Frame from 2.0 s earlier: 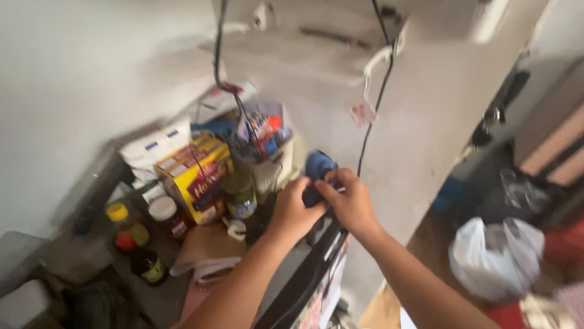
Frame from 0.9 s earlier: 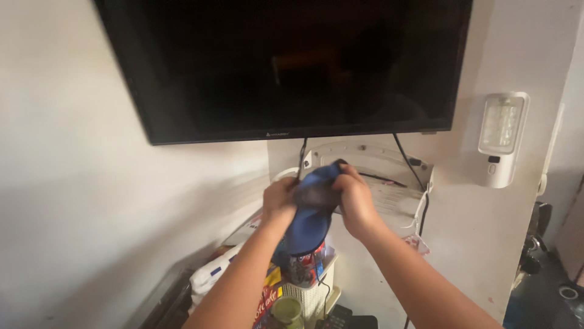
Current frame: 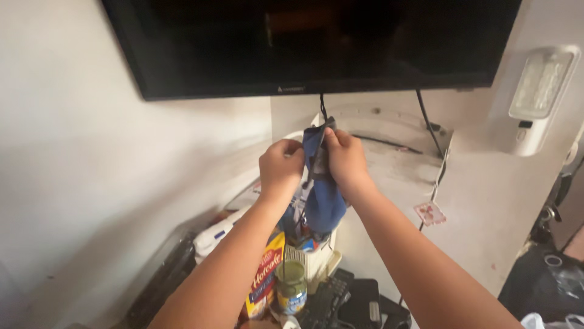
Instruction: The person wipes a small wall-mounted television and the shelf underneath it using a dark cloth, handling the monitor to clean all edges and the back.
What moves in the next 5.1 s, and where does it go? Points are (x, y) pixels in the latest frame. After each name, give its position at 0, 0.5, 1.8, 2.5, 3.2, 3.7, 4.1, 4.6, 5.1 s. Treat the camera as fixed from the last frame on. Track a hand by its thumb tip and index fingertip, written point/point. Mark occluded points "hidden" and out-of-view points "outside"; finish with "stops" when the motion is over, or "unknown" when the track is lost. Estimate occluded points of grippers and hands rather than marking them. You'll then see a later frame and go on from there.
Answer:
blue and grey cleaning cloth: (322, 187) (332, 207) (380, 286) (441, 283) (431, 251) (434, 262) (428, 275) (434, 277) (453, 303)
black TV power cord with plug: (323, 119) (334, 145) (340, 183) (380, 175) (399, 155) (396, 156) (396, 156) (401, 162) (361, 177)
left hand: (300, 148)/(301, 147) (318, 180)/(323, 178) (358, 196)/(350, 208) (434, 229)/(431, 215) (384, 249)/(366, 239) (306, 178)/(307, 188) (354, 236)/(348, 221) (403, 269)/(404, 257) (435, 275)/(430, 268)
right hand: (328, 129)/(319, 142) (339, 171)/(336, 176) (353, 215)/(351, 216) (445, 226)/(431, 226) (466, 213)/(450, 212) (460, 217)/(442, 215) (438, 229)/(422, 217) (451, 226)/(438, 221) (438, 226)/(432, 228)

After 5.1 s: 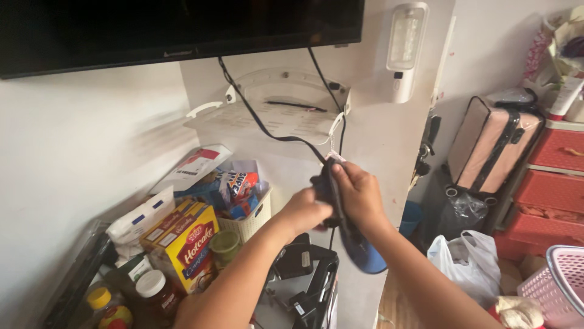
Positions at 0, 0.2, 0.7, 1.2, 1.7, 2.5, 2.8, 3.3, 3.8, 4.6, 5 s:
blue and grey cleaning cloth: (351, 228) (355, 212) (343, 226) (363, 222) (337, 246) (356, 253) (316, 242) (274, 265) (256, 281) (256, 227) (256, 227)
black TV power cord with plug: (278, 138) (270, 146) (255, 160) (253, 151) (250, 153) (262, 156) (234, 162) (191, 155) (212, 155) (207, 148) (207, 148)
left hand: (336, 209)/(335, 205) (334, 216)/(334, 214) (337, 198)/(339, 194) (333, 187)/(330, 183) (311, 193)/(309, 184) (328, 214)/(336, 206) (301, 206)/(305, 200) (238, 223)/(232, 218) (219, 239)/(202, 221) (296, 122)/(296, 116) (315, 115)/(316, 112)
right hand: (336, 168)/(334, 171) (376, 157)/(361, 171) (337, 189)/(344, 187) (366, 185)/(370, 172) (320, 206)/(328, 187) (347, 191)/(342, 190) (328, 179)/(315, 185) (275, 190)/(271, 194) (247, 216)/(260, 202) (353, 122)/(348, 118) (338, 111)/(331, 106)

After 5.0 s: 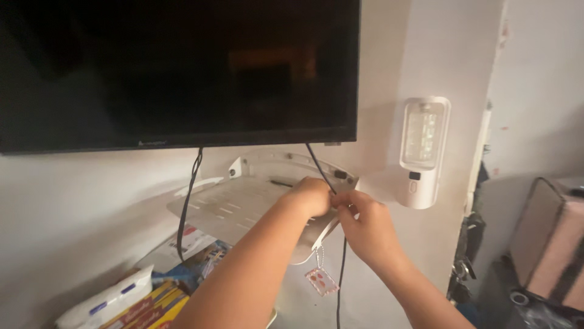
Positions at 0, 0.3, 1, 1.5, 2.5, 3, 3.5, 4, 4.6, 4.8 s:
thin black pen: (283, 184) (284, 185) (192, 252) outside hidden hidden hidden hidden hidden hidden
small black USB stick: (340, 175) (340, 175) (340, 175) (340, 175) (340, 175) (342, 176) (349, 171) (327, 209) outside outside
left hand: (323, 199)/(327, 194) (310, 198)/(311, 190) (242, 230)/(242, 222) outside (281, 226)/(281, 221) (316, 191)/(321, 194) (320, 189)/(323, 187) (326, 208)/(329, 205) outside outside
right hand: (343, 207)/(336, 199) (344, 206)/(339, 199) (250, 247)/(248, 223) outside (345, 213)/(343, 202) (351, 181)/(344, 175) (351, 180)/(353, 169) (324, 223)/(327, 208) outside outside

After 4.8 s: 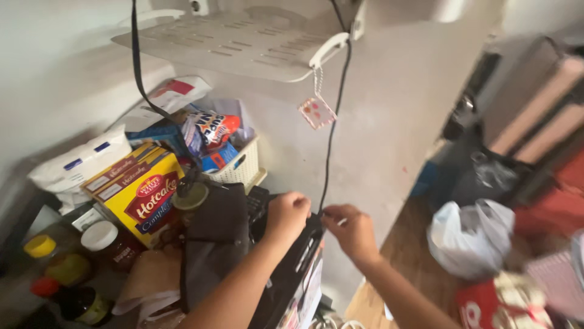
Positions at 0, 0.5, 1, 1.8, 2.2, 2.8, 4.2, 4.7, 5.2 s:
left hand: (307, 200)/(308, 206) (298, 206)/(299, 206) (275, 178)/(274, 171) (187, 97)/(188, 54) (212, 82)/(209, 56) (215, 63)/(214, 42) (210, 64)/(207, 36) (213, 72)/(211, 47) (212, 63)/(215, 61)
right hand: (325, 218)/(328, 209) (315, 215)/(318, 206) (286, 195)/(289, 175) (282, 106)/(276, 71) (297, 103)/(282, 63) (295, 81)/(288, 53) (292, 82)/(285, 55) (294, 95)/(289, 67) (291, 91)/(286, 67)

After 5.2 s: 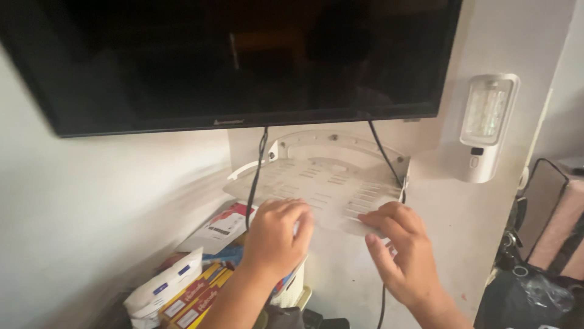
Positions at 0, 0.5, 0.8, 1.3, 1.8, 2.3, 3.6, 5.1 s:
blue and grey cleaning cloth: (283, 318) (283, 318) (283, 318) (283, 318) outside (308, 288) (345, 158) (282, 166)
black TV power cord with plug: (248, 219) (248, 219) (248, 219) (248, 219) (248, 219) (248, 219) (248, 219) (196, 183)
left hand: (308, 215)/(307, 211) (318, 276)/(307, 237) outside/(302, 321) outside outside (297, 274)/(295, 257) (252, 174)/(252, 175) (244, 141)/(253, 149)
right hand: (371, 239)/(365, 220) (386, 270)/(388, 241) outside/(338, 326) outside (353, 312)/(351, 308) (325, 277)/(326, 251) (329, 172)/(329, 151) (285, 171)/(279, 159)

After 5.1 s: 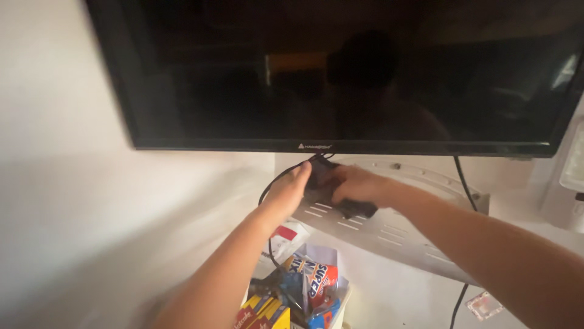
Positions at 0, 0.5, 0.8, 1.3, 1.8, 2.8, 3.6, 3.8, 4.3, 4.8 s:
blue and grey cleaning cloth: (333, 187) (314, 199) (350, 234) (454, 265) (480, 261) (395, 222) (313, 196) (317, 207) (378, 170) (429, 181)
black TV power cord with plug: (264, 203) (266, 205) (279, 226) (368, 264) (368, 264) (368, 264) (271, 189) (264, 190) (297, 197) (297, 197)
left hand: (308, 162)/(310, 169) (303, 161)/(296, 166) (342, 206)/(322, 193) (454, 295)/(424, 241) (432, 253)/(419, 248) (348, 219)/(356, 210) (292, 160)/(302, 179) (299, 151)/(297, 170) (359, 174)/(338, 203) (375, 184)/(344, 204)
right hand: (339, 194)/(329, 179) (309, 213)/(310, 200) (339, 235)/(329, 222) (450, 261)/(418, 250) (513, 256)/(470, 252) (425, 228)/(395, 215) (298, 190)/(301, 192) (297, 193)/(305, 195) (368, 191)/(355, 184) (425, 210)/(432, 208)

